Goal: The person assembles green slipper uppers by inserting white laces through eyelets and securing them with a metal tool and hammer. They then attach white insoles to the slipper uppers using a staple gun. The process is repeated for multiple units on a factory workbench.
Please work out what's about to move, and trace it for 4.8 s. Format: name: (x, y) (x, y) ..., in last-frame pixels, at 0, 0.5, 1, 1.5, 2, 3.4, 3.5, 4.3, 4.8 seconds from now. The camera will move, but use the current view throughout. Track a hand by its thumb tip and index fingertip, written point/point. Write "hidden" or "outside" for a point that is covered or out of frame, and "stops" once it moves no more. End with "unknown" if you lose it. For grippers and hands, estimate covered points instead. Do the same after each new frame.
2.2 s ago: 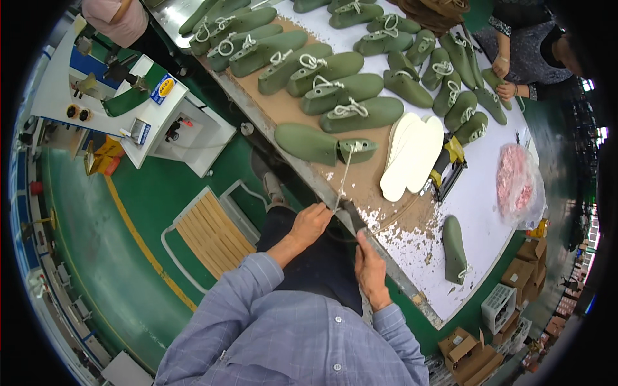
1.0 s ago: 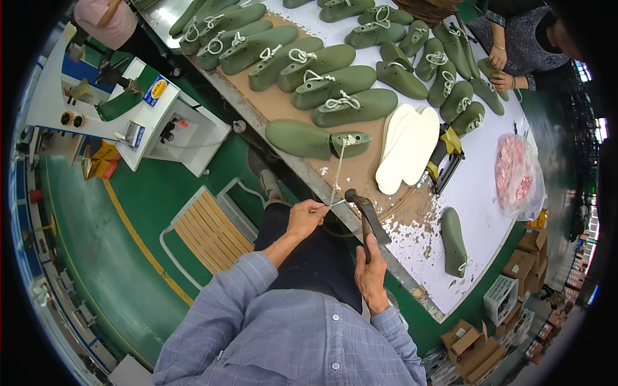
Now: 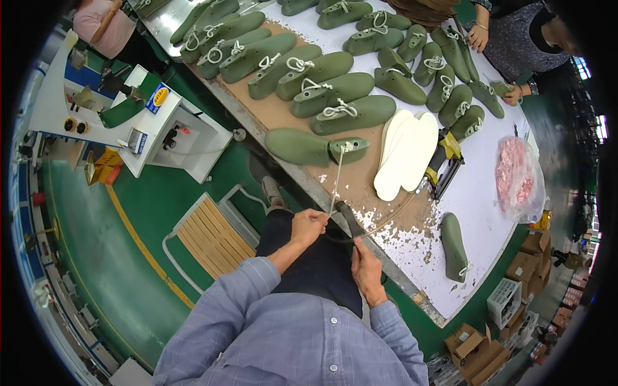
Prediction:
metal hammer with wooden handle: (354, 232) (360, 228) (348, 224) (347, 226) (358, 216) (353, 234) (350, 234) (400, 240) (424, 220)
left hand: (327, 214)/(325, 216) (324, 213)/(319, 213) (324, 214)/(320, 212) (326, 216)/(322, 216) (320, 215)/(317, 216) (321, 214)/(318, 213) (321, 215)/(318, 213) (325, 220)/(320, 217) (339, 173)/(345, 145)
right hand: (354, 247)/(354, 239) (358, 252)/(361, 237) (347, 248)/(350, 232) (350, 248)/(352, 233) (355, 244)/(361, 227) (348, 250)/(353, 234) (347, 250)/(351, 236) (395, 258)/(402, 251) (415, 202)/(394, 199)

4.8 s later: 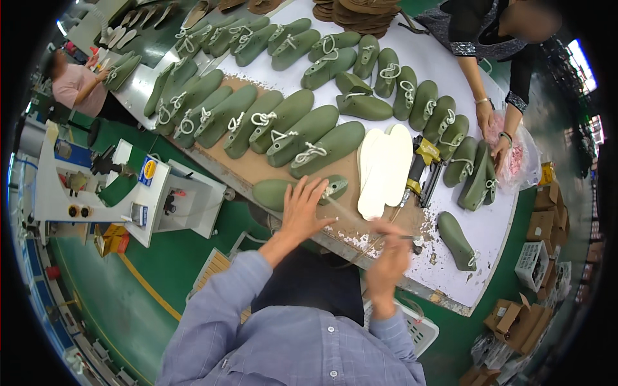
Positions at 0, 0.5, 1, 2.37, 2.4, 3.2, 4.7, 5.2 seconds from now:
metal hammer with wooden handle: (406, 243) (379, 229) (379, 229) (399, 256) (403, 256) (409, 210) (424, 248) (426, 256)
green shoe last with white cord: (299, 193) (298, 194) (294, 195) (302, 200) (304, 200) (305, 199) (325, 213) (354, 197)
left hand: (328, 211)/(326, 186) (326, 219)/(327, 200) (326, 222)/(329, 202) (325, 218)/(327, 199) (325, 218)/(326, 199) (318, 219)/(323, 200) (319, 232)/(334, 212) (324, 241)/(322, 219)
right hand: (391, 232)/(375, 230) (340, 212)/(341, 209) (331, 208)/(338, 213) (389, 270)/(404, 261) (390, 270)/(405, 260) (394, 243)/(407, 226) (384, 258)/(396, 247) (347, 229)/(362, 219)

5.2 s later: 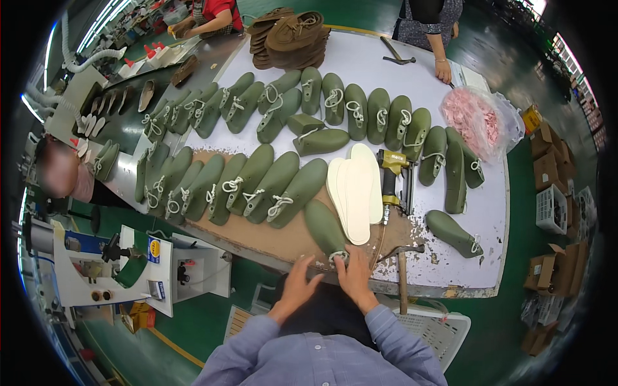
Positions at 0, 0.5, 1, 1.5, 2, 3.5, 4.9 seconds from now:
green shoe last with white cord: (319, 140) (319, 140) (319, 140) (319, 140) (319, 140) (325, 138) (248, 248)
stack of white insoles: (348, 201) (349, 194) (343, 191) (346, 192) (343, 189) (349, 207) (349, 207)
left hand: (320, 276)/(312, 256) (297, 297)/(290, 286) (340, 244)/(330, 227) (359, 211)/(342, 209) (354, 204)/(336, 207) (318, 139)/(312, 137) (250, 246)/(243, 247)
right hand: (336, 259)/(348, 246) (345, 233)/(355, 210) (351, 229)/(358, 203) (366, 224)/(369, 212) (363, 208)/(380, 192) (388, 293)/(393, 289) (290, 256)/(290, 245)

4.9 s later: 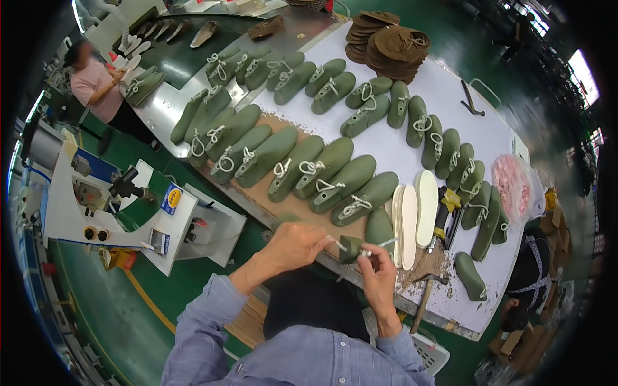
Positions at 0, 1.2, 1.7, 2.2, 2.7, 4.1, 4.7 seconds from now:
metal hammer with wooden handle: (425, 296) (425, 296) (425, 296) (425, 296) (425, 296) (430, 289) (415, 241)
left hand: (332, 241)/(321, 240) (339, 255)/(337, 238) stops
right hand: (359, 259)/(362, 249) (365, 254)/(365, 249) (357, 247)/(360, 239) (377, 252)/(375, 242) (362, 255)/(361, 251) (427, 297)/(434, 281) (402, 258)/(413, 238)

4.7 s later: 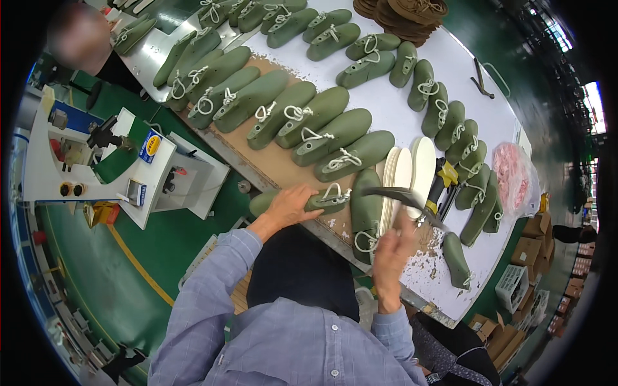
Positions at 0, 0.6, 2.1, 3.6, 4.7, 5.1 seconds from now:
metal hammer with wooden handle: (405, 209) (425, 210) (414, 271) stops
green shoe last with white cord: (366, 214) (366, 214) (366, 214) (414, 261) (199, 192) (217, 211)
green shoe last with white cord: (299, 202) (298, 202) (316, 199) (316, 206) stops
white insole: hidden hidden (378, 190) (383, 197) (248, 227) (226, 239)
left hand: (318, 210)/(315, 193) (317, 211)/(310, 194) (320, 225)/(333, 209) (365, 240)/(359, 217) (251, 253)/(261, 230) (222, 240)/(227, 235)
right hand: (388, 227)/(403, 206) (396, 226)/(410, 207) (381, 217)/(398, 207) (382, 228)/(383, 215) (258, 264)/(261, 228) (242, 265)/(241, 241)

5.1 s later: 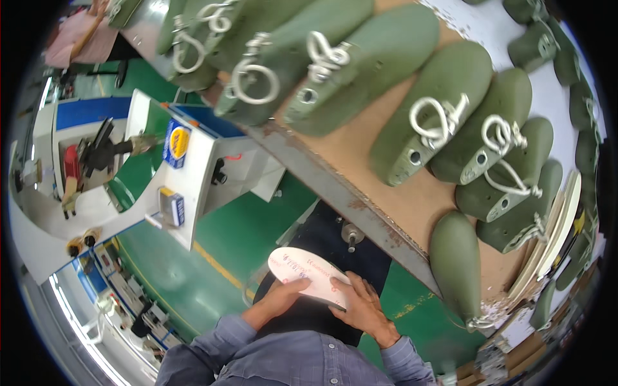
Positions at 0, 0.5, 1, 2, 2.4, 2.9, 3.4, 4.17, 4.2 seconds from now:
metal hammer with wooden handle: (510, 319) (510, 319) (510, 319) (500, 322) (441, 288) hidden hidden hidden hidden
green shoe last with white cord: (311, 295) (316, 275) hidden hidden hidden hidden hidden hidden hidden
white insole: (311, 276) (313, 263) (305, 258) (335, 254) (339, 257) (334, 257) (351, 266) (336, 264) (336, 264)
yellow and black staple gun: (576, 234) (576, 234) (576, 234) (576, 234) (576, 234) (576, 234) (568, 227) (383, 336) (374, 330)
left hand: (306, 282)/(312, 267) (297, 264)/(299, 245) (318, 285)/(342, 267) (339, 266)/(357, 252) (343, 269)/(362, 255) (344, 269)/(361, 254) (350, 287)/(364, 267) stops
right hand: (333, 310)/(334, 280) (328, 279)/(318, 264) (327, 267)/(330, 251) (482, 332)/(488, 334) (426, 291)/(439, 290) (462, 319)/(465, 317) (565, 219)/(570, 221) (370, 343)/(391, 330) (355, 337)/(381, 321)

